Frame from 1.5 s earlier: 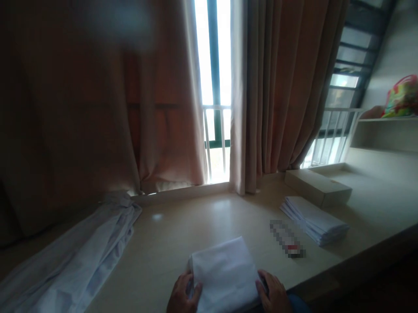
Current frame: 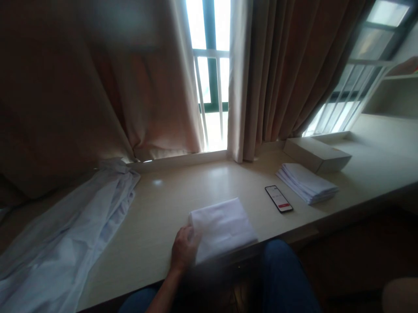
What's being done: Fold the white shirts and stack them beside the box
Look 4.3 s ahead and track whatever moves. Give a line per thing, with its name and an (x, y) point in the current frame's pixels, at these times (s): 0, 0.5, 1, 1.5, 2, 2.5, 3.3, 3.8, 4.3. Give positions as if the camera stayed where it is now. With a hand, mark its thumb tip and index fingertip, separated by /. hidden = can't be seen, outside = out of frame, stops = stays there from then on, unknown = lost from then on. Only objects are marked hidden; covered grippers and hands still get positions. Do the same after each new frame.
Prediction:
folded white shirt: (222, 228) (222, 228) (222, 228) (222, 228) (216, 228) (213, 224) (216, 232) stops
left hand: (200, 233)/(197, 229) (202, 232)/(198, 229) (200, 230)/(198, 230) (197, 229)/(193, 225) (199, 223)/(196, 216) (213, 232)/(210, 216) (208, 238)/(206, 222) (196, 234)/(187, 222) (194, 233)/(187, 221)

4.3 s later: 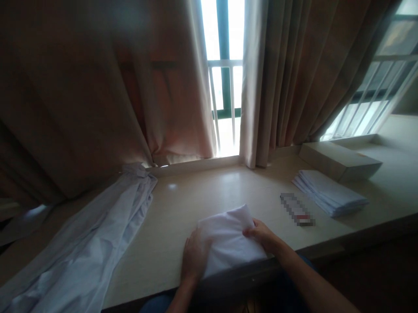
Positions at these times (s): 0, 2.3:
folded white shirt: (230, 239) (323, 177)
right hand: (247, 235)/(243, 224) (355, 190)/(339, 183)

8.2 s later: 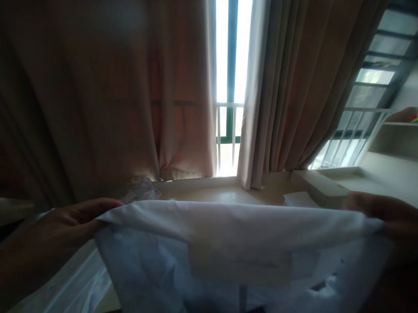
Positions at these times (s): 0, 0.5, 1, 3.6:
white long-sleeved collared shirt: (242, 270) (218, 240) (218, 250) (226, 274)
right hand: (361, 225)/(356, 222) (279, 163)/(278, 160) (243, 191)/(242, 188) (282, 266)/(282, 267)

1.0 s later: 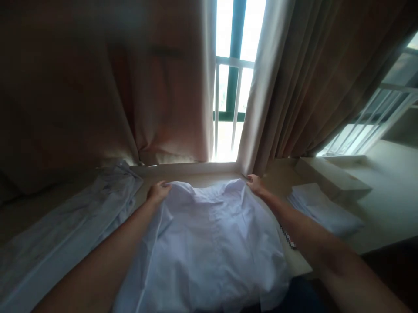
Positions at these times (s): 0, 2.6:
white long-sleeved collared shirt: (212, 248) (223, 281)
right hand: (248, 184)/(246, 179) (308, 300)/(303, 294)

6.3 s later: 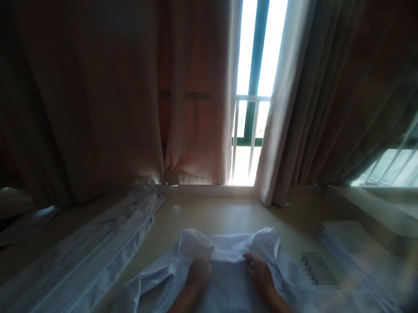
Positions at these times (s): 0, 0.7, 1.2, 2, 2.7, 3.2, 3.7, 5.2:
left hand: (206, 265)/(214, 248) (216, 239)/(215, 224) (221, 242)/(218, 229) (206, 242)/(202, 230) (207, 238)/(202, 227) (205, 238)/(203, 229) (209, 239)/(203, 227) (217, 279)/(213, 258)
right hand: (249, 262)/(242, 258) (248, 239)/(245, 227) (232, 243)/(233, 231) (263, 244)/(266, 232) (237, 247)/(239, 234) stops

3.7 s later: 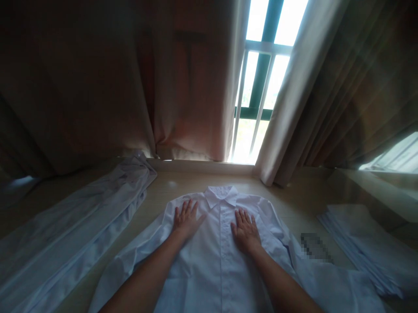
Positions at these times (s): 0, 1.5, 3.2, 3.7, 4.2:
left hand: (205, 214)/(198, 202) (212, 254)/(208, 233) unknown

